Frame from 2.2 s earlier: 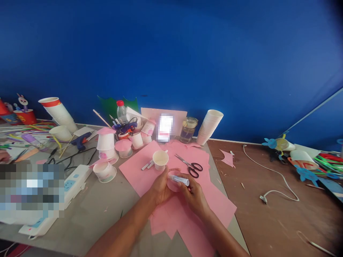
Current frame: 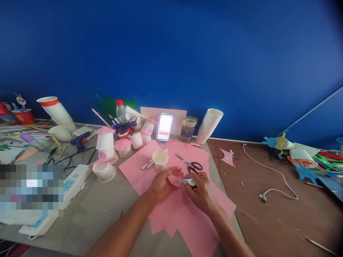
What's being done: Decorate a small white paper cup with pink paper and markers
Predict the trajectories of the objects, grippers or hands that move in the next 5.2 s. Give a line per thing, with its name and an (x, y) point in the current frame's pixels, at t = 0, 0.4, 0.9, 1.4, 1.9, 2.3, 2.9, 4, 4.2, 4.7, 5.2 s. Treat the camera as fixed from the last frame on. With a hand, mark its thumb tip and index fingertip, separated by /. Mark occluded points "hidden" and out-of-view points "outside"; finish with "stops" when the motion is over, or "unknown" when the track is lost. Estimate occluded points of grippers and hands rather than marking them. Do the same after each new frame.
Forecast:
white glue tube: (188, 181) (185, 181) (188, 180) (189, 177) (182, 178) (183, 179) (184, 179) stops
left hand: (174, 170)/(179, 169) (174, 171)/(178, 166) (173, 169)/(176, 169) (174, 171)/(177, 166) (176, 186)/(180, 168) stops
right hand: (188, 182)/(183, 180) (185, 181)/(181, 179) (188, 179)/(185, 178) (188, 178)/(186, 173) (182, 180)/(177, 175) (183, 179)/(179, 176) (183, 177)/(180, 177) (183, 177)/(180, 174) stops

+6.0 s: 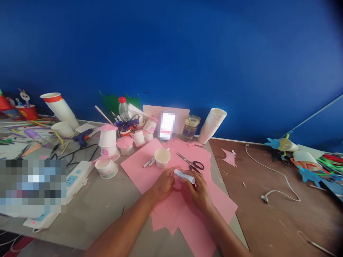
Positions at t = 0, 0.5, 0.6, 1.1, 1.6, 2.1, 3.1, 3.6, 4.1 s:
white glue tube: (185, 176) (190, 175) (186, 178) (190, 174) (188, 177) (189, 176) (190, 176) (192, 174) (198, 165)
left hand: (175, 187)/(182, 173) (175, 186)/(181, 170) (176, 186)/(182, 173) (175, 184)/(181, 167) (175, 180)/(178, 165) (174, 181)/(177, 164) unknown
right hand: (184, 177)/(181, 173) (189, 176)/(186, 172) (186, 178)/(182, 174) (189, 175)/(187, 171) (187, 175)/(185, 172) (187, 175)/(186, 172) (187, 176)/(186, 173) (189, 174)/(188, 171) (202, 170)/(197, 164)

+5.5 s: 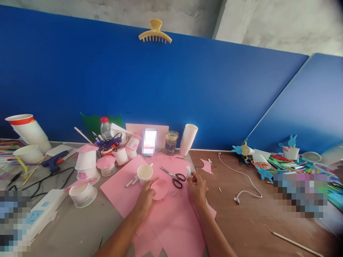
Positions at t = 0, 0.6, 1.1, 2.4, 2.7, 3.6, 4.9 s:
pink paper cone: hidden (160, 186) (159, 188) (170, 187) (170, 187) (173, 185) (178, 188)
small white paper cup: (145, 174) (145, 174) (145, 174) (145, 174) (145, 174) (155, 183) (163, 183)
right hand: (190, 175)/(189, 175) (190, 179)/(189, 179) (194, 176)/(198, 169) (178, 182)/(178, 188) (178, 182)/(179, 189) (183, 181)/(181, 185) (177, 187)/(176, 187)

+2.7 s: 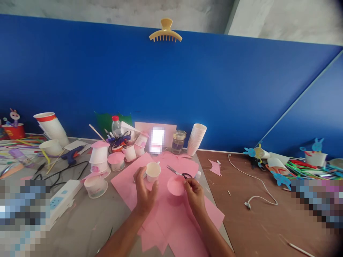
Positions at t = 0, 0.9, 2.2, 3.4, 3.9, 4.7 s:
pink paper cone: (176, 186) (179, 183) (185, 187) (179, 181) (177, 181) (180, 186)
small white paper cup: (153, 172) (162, 180) (170, 181) (168, 181) (168, 181) (170, 186)
left hand: (155, 180)/(146, 167) (165, 181)/(159, 167) (165, 178)/(171, 180) (163, 177)/(169, 175) (164, 178)/(169, 176) (167, 180)/(175, 180)
right hand: (185, 181)/(185, 188) (190, 180)/(188, 184) (184, 186)/(183, 186) (180, 193)/(181, 177) (179, 194)/(182, 177) (181, 191)/(180, 176)

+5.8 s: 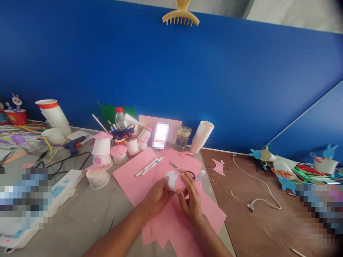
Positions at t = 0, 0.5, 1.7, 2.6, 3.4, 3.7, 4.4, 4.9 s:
pink paper cone: (181, 183) (175, 174) (183, 181) (182, 183) (185, 184) (187, 185) (184, 181) (175, 173)
right hand: (180, 189)/(182, 175) (189, 189)/(196, 170) (186, 190)/(195, 171) (181, 188)/(184, 173) (188, 187)/(189, 170) (191, 184)/(187, 171) (189, 188)/(195, 169) (183, 189)/(188, 168)

